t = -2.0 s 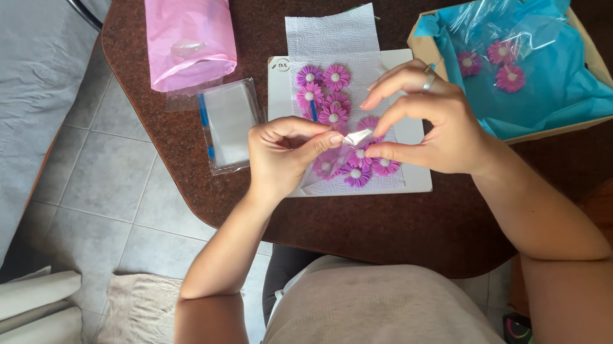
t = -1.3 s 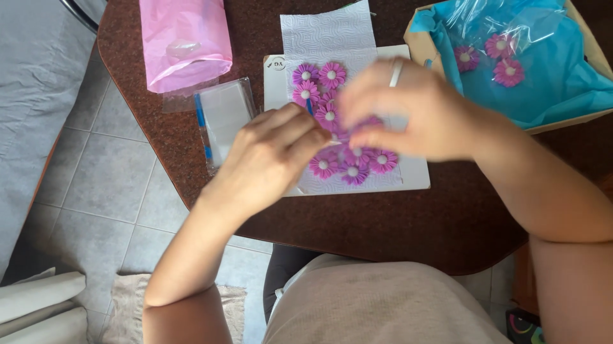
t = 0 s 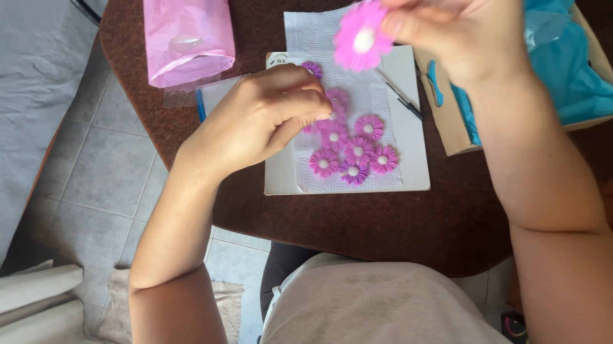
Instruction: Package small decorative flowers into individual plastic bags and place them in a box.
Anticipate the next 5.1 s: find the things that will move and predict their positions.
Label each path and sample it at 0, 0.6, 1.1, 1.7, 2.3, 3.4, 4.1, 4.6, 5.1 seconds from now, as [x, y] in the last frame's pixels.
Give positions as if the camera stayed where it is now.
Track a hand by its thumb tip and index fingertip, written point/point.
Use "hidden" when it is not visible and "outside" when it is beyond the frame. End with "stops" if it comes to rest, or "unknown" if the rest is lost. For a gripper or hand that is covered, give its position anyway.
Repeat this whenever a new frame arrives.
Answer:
pink decorative flower: [364, 38] [353, 86] [364, 112] [374, 103] [356, 131] [415, 79] [478, 82] [476, 80] [474, 78]
small clear plastic bag: [328, 136] [333, 131] [343, 133] [350, 126] [355, 108] [411, 59] [487, 59] [482, 61] [475, 63]
left hand: [324, 114]/[325, 118] [338, 119]/[334, 125] [349, 123]/[347, 127] [362, 113]/[357, 112] [359, 78]/[351, 80] [385, 60]/[383, 50] [304, 80]/[303, 77] [196, 67]/[201, 66] [219, 139]/[220, 137]
right hand: [376, 33]/[384, 12] [359, 75]/[362, 61] [361, 98]/[358, 101] [384, 86]/[370, 79] [404, 81]/[383, 47] [472, 12]/[429, 23] [494, 41]/[496, 45] [460, 38]/[457, 48] [373, 142]/[371, 130]

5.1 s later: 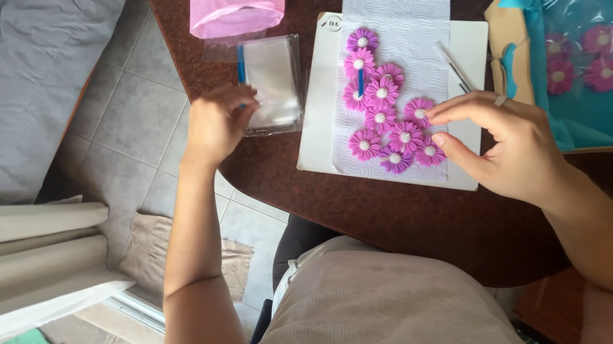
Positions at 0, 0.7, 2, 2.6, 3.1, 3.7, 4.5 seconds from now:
small clear plastic bag: [272, 88] [368, 55] outside outside outside [430, 34] [414, 61]
left hand: [257, 105]/[258, 103] [341, 53]/[330, 27] [393, 9]/outside outside [394, 12]/[387, 14] [402, 22]/[410, 7] [423, 30]/[415, 12]
right hand: [431, 135]/[433, 121] [428, 54]/[426, 50] outside outside outside [479, 9]/outside [437, 27]/[450, 15]

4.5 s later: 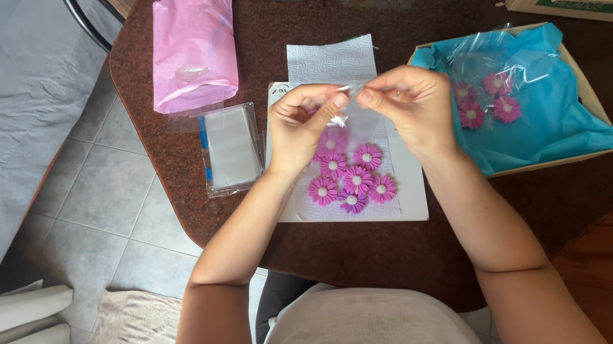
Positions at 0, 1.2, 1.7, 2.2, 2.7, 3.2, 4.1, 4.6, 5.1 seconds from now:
clear pen with black cap: hidden [450, 83] [433, 92] [380, 114] [347, 137] [383, 147] [398, 137] [404, 134] hidden
small clear plastic bag: [347, 119] [350, 114] [364, 114] [357, 126] [345, 142] [370, 149] [361, 142] [347, 145] [355, 169]
left hand: [348, 97]/[339, 84] [350, 108]/[338, 91] [358, 113]/[354, 104] [362, 120]/[359, 106] [350, 112]/[348, 100] [363, 124]/[359, 108] [356, 118]/[350, 105] [335, 140]/[322, 121] [358, 174]/[349, 152]
right hand: [359, 92]/[368, 83] [481, 66]/[486, 65] [431, 78]/[441, 79] [404, 81]/[400, 82] [358, 116]/[367, 104] [384, 113]/[392, 111] unknown

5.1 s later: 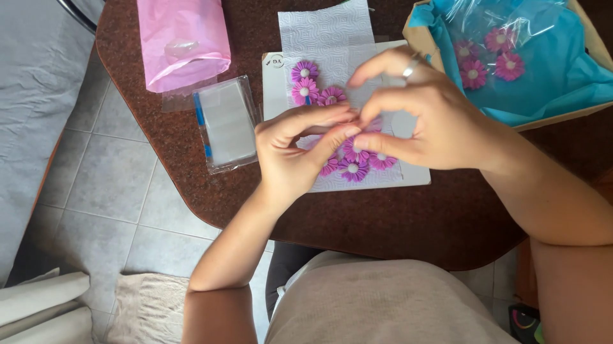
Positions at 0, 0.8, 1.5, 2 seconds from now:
pink decorative flower: hidden hidden [366, 127] [371, 46]
small clear plastic bag: [352, 129] [346, 144] [339, 114] [356, 113]
left hand: [355, 134]/[346, 111] [348, 145]/[345, 146] [308, 107]/[322, 111] [323, 108]/[327, 118]
right hand: [356, 143]/[362, 129] [362, 158]/[358, 148] [373, 124]/[374, 115] [393, 36]/[410, 12]

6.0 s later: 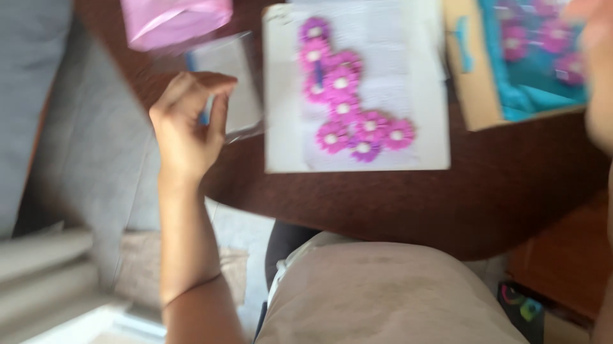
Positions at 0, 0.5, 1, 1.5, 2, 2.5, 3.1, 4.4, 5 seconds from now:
clear pen with black cap: [442, 62] [442, 62] [442, 62] [442, 62] [442, 62] [442, 62] [442, 62] [442, 62] [444, 32]
small clear plastic bag: hidden [229, 90] [232, 90] [293, 94] [383, 78] [409, 72] [392, 57] [373, 63] [356, 64]
left hand: [220, 86]/[234, 89] [245, 119]/[248, 110] [249, 103]/[248, 102] [284, 86]/[287, 81] [391, 60]/[391, 64] [398, 104]/[400, 95] [351, 50]/[343, 42] [349, 52]/[351, 40] [344, 49]/[341, 31]
right hand: [601, 19]/[570, 17] [380, 135]/[377, 137] [382, 162]/[378, 160] [375, 146]/[377, 120] [406, 80]/[402, 78] [479, 35]/[478, 32] [450, 37]/[455, 35] [442, 64]/[444, 63] [440, 61]/[446, 43]

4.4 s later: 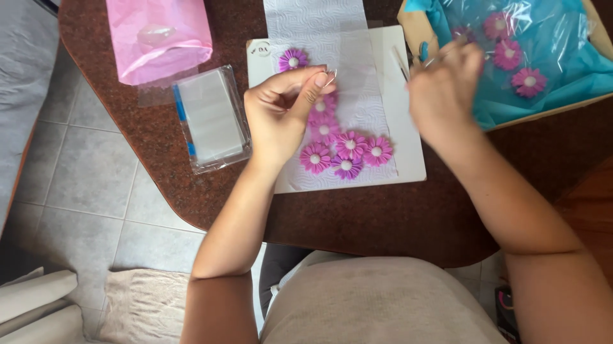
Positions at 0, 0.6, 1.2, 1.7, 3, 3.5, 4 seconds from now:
clear pen with black cap: [401, 65] [403, 49] [405, 31] [357, 62] hidden [376, 66] hidden
small clear plastic bag: [345, 91] [330, 92] [339, 96] [346, 109] [295, 105] [256, 126] [252, 135]
left hand: [323, 81]/[324, 71] [319, 79]/[315, 64] [336, 94]/[334, 82] [337, 95]/[337, 80] [280, 66]/[280, 61] [230, 102]/[236, 106] [229, 114]/[233, 114]
right hand: [412, 85]/[414, 84] [409, 83]/[413, 67] outside [339, 45]/[388, 40] outside [371, 78]/[379, 84] [295, 48]/[288, 50]

